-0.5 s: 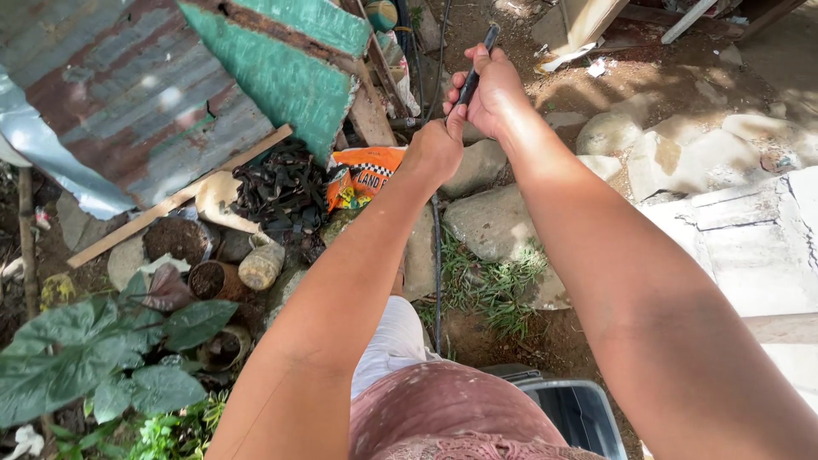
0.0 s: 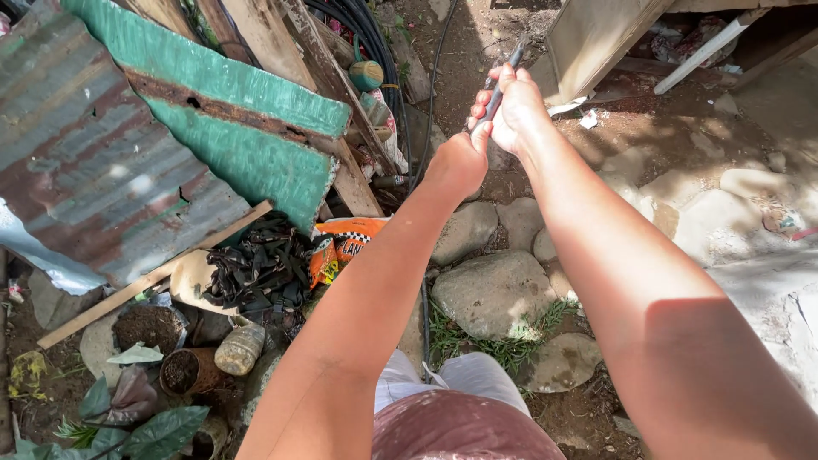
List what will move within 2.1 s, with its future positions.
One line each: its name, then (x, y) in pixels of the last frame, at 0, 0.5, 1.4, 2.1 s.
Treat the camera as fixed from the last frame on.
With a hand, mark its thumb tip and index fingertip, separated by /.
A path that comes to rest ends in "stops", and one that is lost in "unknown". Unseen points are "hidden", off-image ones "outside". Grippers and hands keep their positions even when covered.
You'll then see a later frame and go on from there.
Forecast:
black water hose: (496, 96) (546, 60) (583, 19) outside
left hand: (485, 125)/(471, 152) (544, 78)/(526, 111) (591, 30)/(561, 69) (554, 5)/(533, 40)
right hand: (507, 70)/(493, 78) (552, 30)/(538, 42) outside outside

